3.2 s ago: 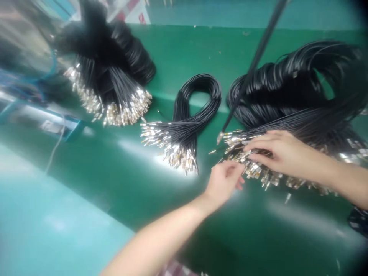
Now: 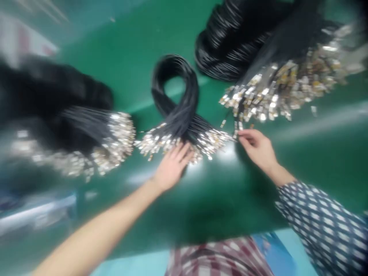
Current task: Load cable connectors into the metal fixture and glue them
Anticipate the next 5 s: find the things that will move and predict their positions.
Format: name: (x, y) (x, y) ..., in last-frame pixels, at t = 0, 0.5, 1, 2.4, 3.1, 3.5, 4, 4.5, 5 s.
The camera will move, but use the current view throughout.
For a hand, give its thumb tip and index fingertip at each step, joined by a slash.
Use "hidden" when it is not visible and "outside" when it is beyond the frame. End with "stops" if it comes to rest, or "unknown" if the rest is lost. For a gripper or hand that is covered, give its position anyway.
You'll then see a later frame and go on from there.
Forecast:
large bundle of black cables with metal connectors: (72, 123) (72, 123) (72, 123) (72, 127) (70, 126) (68, 120) (66, 113) (61, 115) (61, 130)
left hand: (180, 167)/(194, 155) (100, 176)/(98, 173) (95, 161)/(97, 159) (97, 162)/(99, 161) unknown
right hand: (242, 139)/(239, 136) (193, 168)/(192, 165) (134, 175)/(132, 173) (95, 167)/(111, 151) (103, 145)/(110, 140) (98, 134)/(107, 134) (90, 122)/(103, 127) (90, 123)/(102, 126) unknown

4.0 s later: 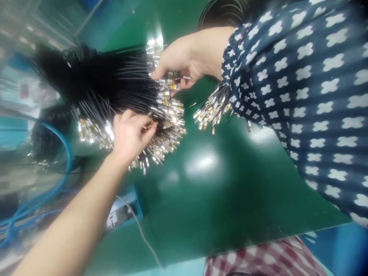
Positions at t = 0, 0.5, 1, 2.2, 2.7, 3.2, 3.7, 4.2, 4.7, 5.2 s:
large bundle of black cables with metal connectors: (118, 88) (114, 90) (113, 104) (102, 108) (90, 116) (82, 122) (89, 120) (92, 118) (83, 122) (90, 116)
left hand: (154, 123)/(149, 127) (147, 129)/(145, 132) (169, 155)/(169, 141) (99, 173)/(105, 167) (99, 179)/(104, 171) (98, 182)/(99, 176) (98, 170)/(97, 166) (109, 153)/(103, 152) (131, 158)/(130, 154) (114, 145)/(113, 151)

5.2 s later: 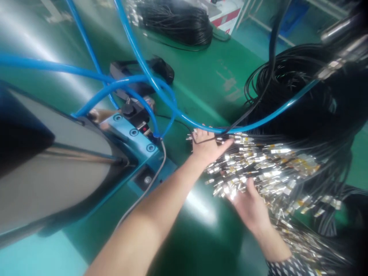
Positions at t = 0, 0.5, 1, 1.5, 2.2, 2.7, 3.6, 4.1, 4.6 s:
large bundle of black cables with metal connectors: (302, 142) (294, 141) (291, 137) (293, 138) (297, 136) stops
left hand: (234, 141)/(212, 129) (246, 168)/(218, 147) (255, 176)/(223, 152) (254, 176)/(223, 152) (243, 183)/(224, 159) (235, 183)/(223, 164) (196, 151)/(196, 150) (200, 151)/(198, 142) (202, 146)/(199, 145)
right hand: (246, 176)/(229, 171) (247, 175)/(227, 171) (245, 177)/(231, 183) (245, 177)/(232, 182) (233, 189)/(228, 185) (206, 148)/(204, 151) (204, 148)/(200, 147) stops

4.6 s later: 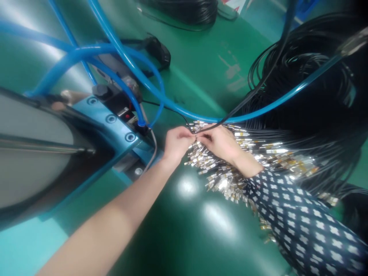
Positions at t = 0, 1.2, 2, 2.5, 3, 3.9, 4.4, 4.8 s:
left hand: (196, 138)/(193, 137) (192, 138)/(192, 144) (181, 139)/(183, 142) (189, 141)/(186, 147) (187, 142)/(186, 146) (199, 118)/(200, 118) (213, 107)/(210, 109) (206, 138)/(202, 127)
right hand: (200, 139)/(197, 140) (196, 139)/(194, 138) (204, 125)/(199, 126) (206, 145)/(196, 141) (208, 147)/(196, 142) (206, 148)/(196, 142) (199, 222)/(188, 217) (232, 252)/(224, 246)

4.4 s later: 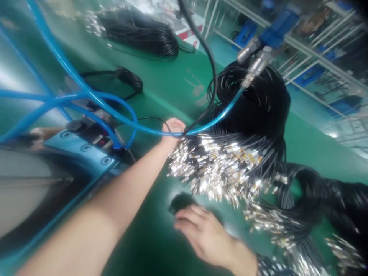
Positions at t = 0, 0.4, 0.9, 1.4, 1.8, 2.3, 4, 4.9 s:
large bundle of black cables with metal connectors: (247, 134) (247, 134) (247, 134) (249, 139) (250, 142) (250, 141) (243, 146) (258, 154)
left hand: (184, 122)/(183, 124) (182, 149)/(177, 140) (265, 185)/(293, 178) unknown
right hand: (186, 229)/(176, 227) (225, 252)/(216, 248) (234, 252)/(228, 248) (235, 255)/(230, 254) (234, 255)/(231, 253) (235, 256)/(230, 253) (255, 157)/(258, 145) (273, 168)/(260, 164)

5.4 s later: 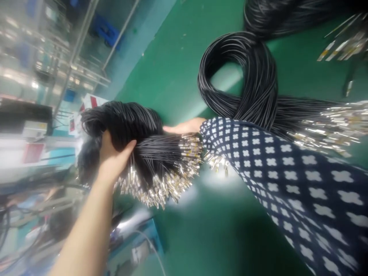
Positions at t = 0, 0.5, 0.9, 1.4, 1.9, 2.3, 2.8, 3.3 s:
large bundle of black cables with metal connectors: (141, 150) (144, 145) (144, 145) (159, 149) (154, 154) (151, 159) (139, 168) (177, 169)
left hand: (133, 142)/(113, 127) (133, 141)/(97, 128) (175, 162)/(185, 132) (179, 146)/(182, 131) (177, 145)/(180, 130) (178, 145)/(180, 133) (182, 149)/(182, 121) (353, 162)/(341, 126)

